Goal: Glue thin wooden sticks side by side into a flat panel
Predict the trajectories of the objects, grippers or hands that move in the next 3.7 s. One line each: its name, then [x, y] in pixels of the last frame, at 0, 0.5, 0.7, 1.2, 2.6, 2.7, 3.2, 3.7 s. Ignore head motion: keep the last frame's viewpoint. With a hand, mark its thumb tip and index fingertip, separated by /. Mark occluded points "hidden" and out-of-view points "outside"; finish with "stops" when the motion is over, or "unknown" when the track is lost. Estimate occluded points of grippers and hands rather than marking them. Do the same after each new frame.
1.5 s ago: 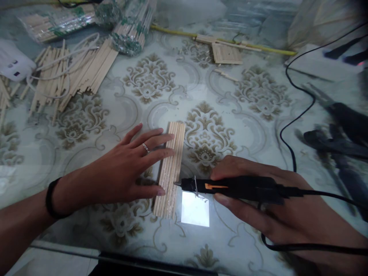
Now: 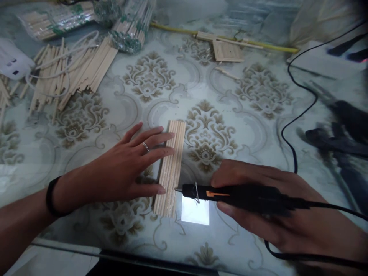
black hot glue gun: [241, 197] [239, 210] [238, 217] [236, 226] [235, 220] [235, 219] [237, 205] [239, 196]
right hand: [215, 199]/[219, 204] [215, 208]/[232, 223] [215, 212]/[221, 225] [219, 215]/[225, 235] unknown

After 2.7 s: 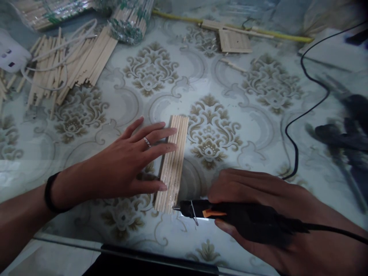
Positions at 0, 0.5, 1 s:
black hot glue gun: [239, 217] [241, 202] [244, 194]
right hand: [221, 209]/[224, 226] [217, 198]/[218, 203] [221, 195]/[217, 192]

